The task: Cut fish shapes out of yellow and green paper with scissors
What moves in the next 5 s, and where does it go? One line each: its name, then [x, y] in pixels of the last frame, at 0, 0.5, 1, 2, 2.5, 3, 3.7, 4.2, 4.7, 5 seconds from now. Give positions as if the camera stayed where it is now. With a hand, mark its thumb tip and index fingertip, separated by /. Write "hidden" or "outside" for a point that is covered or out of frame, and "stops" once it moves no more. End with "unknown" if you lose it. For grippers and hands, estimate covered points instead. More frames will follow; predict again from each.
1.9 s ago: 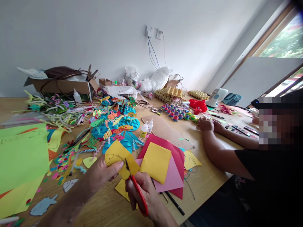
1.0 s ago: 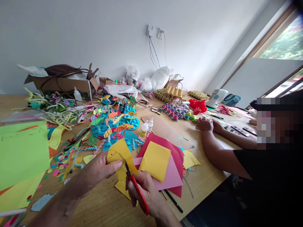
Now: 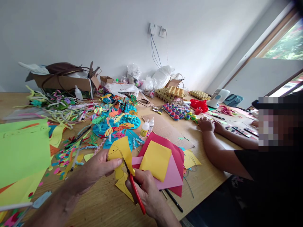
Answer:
red-handled scissors: [134, 185] [136, 184] [136, 184] [136, 185] [134, 184] [135, 184] [150, 185] [131, 183] [126, 178] [127, 178]
yellow paper fish cutout: [122, 157] [123, 156] [123, 156] [122, 158] [121, 159] [123, 156] [119, 153] [112, 152] [111, 152] [110, 155]
right hand: [122, 181]/[134, 191] [126, 175]/[127, 192] [128, 175]/[130, 193] [125, 177]/[132, 197] [122, 179]/[132, 195] [126, 177]/[126, 192] [137, 183]/[140, 197] [123, 179]/[127, 192] [114, 172]/[115, 186] [114, 174]/[116, 187]

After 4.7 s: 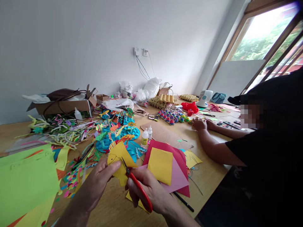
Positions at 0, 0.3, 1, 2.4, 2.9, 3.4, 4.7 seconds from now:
red-handled scissors: [135, 183] [136, 183] [136, 186] [137, 188] [139, 188] [139, 189] [139, 192]
yellow paper fish cutout: [120, 161] [120, 164] [121, 164] [123, 165] [124, 168] [123, 172] [120, 178]
left hand: [122, 160]/[128, 157] [123, 163]/[130, 159] [125, 163]/[132, 158] [128, 162]/[136, 161] [127, 162]/[135, 163] [129, 163]/[137, 165] [128, 167]/[134, 169]
right hand: [125, 179]/[127, 193] [125, 180]/[129, 194] [123, 184]/[131, 195] [126, 182]/[137, 197] [127, 181]/[136, 199] [129, 182]/[138, 200] [132, 191]/[140, 200]

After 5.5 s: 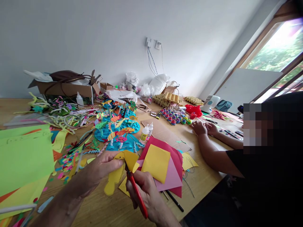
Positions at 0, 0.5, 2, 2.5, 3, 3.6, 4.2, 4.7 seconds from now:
red-handled scissors: [134, 187] [136, 185] [135, 185] [135, 186] [135, 185] [135, 186] [137, 188] [144, 193]
yellow paper fish cutout: [117, 172] hidden hidden [119, 175] [119, 175] [119, 176] [117, 182] [120, 188]
right hand: [126, 183]/[134, 195] [127, 176]/[127, 191] [125, 176]/[129, 194] [125, 178]/[129, 194] [125, 177]/[129, 194] [124, 177]/[130, 195] [128, 179]/[133, 196] [134, 189]/[143, 201]

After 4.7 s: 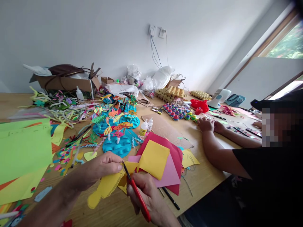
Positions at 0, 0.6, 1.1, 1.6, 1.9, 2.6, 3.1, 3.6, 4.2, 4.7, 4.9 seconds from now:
red-handled scissors: [135, 190] [139, 194] [137, 197] [130, 196] [126, 195] [131, 188] [144, 177] [142, 185] [138, 193] [142, 194] [151, 188]
yellow paper fish cutout: [107, 185] [118, 190] [109, 196] [91, 201] [78, 204] outside hidden hidden outside outside hidden
yellow paper offcut: [130, 169] [121, 209] [121, 209] [121, 209] [121, 209] [121, 209] [121, 209] [121, 209] [124, 206] [129, 189] [137, 186]
left hand: [125, 168]/[125, 180] [127, 176]/[122, 180] [123, 178]/[120, 181] [115, 181]/[111, 184] [109, 180]/[101, 186] [50, 221]/outside [75, 212]/[85, 211] [119, 189]/[127, 183] [109, 210]/[119, 200] [115, 195]/[119, 203] [132, 188]/[139, 191]
right hand: [124, 185]/[134, 198] [130, 193]/[142, 203] [125, 197]/[139, 205] [119, 197]/[130, 206] [114, 196]/[125, 205] [122, 186]/[131, 195] [138, 172]/[138, 181] [144, 193]/[144, 190] [142, 200]/[140, 197] [135, 201]/[139, 197] [137, 191]/[142, 188]

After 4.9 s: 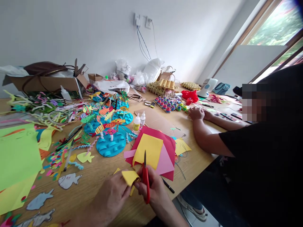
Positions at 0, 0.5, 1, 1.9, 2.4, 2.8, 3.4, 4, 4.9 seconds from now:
red-handled scissors: [146, 178] [188, 146] [184, 144] [144, 165] [144, 145] [129, 135] [115, 155] [112, 164] [111, 167]
yellow paper rectangle with fish drawing: [117, 172] [117, 172] [128, 184] [126, 169] [117, 156] [98, 155] [77, 142] [81, 142] [82, 142]
yellow paper offcut: [130, 178] [181, 147] stops
left hand: [128, 181]/[135, 182] [123, 182]/[133, 172] [122, 183]/[127, 181] [124, 168]/[123, 165] [114, 155]/[112, 157] [114, 148]/[114, 150] [95, 135]/[98, 138] [97, 137]/[98, 141] [99, 138]/[99, 141]
right hand: [132, 183]/[138, 180] [181, 146]/[185, 149] [182, 147]/[182, 146] [134, 173]/[138, 166] [130, 150]/[135, 145] [113, 142]/[120, 138] [105, 148]/[111, 159] [99, 158]/[102, 173] [98, 159]/[101, 174]

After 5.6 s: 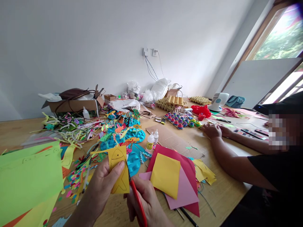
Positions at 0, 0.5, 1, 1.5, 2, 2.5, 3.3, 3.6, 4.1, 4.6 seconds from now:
yellow paper rectangle with fish drawing: [119, 170] [119, 170] [119, 172] [120, 175] [119, 178] [118, 181] [119, 183] [118, 184] [118, 185] [117, 188]
left hand: [128, 163]/[126, 166] [128, 162]/[127, 167] [127, 159]/[125, 164] [129, 162]/[128, 165] [129, 163]/[124, 173] [130, 166]/[124, 176] [131, 165]/[126, 173] [131, 165]/[128, 172] [130, 165]/[126, 173] [130, 166]/[127, 176]
right hand: [125, 182]/[127, 201] [126, 183]/[129, 201] [125, 184]/[129, 201] [130, 184]/[130, 201] [127, 187]/[131, 203] [129, 186]/[134, 205] [128, 185]/[134, 202] [128, 186]/[133, 203] [127, 187]/[134, 203] [128, 188]/[136, 204]

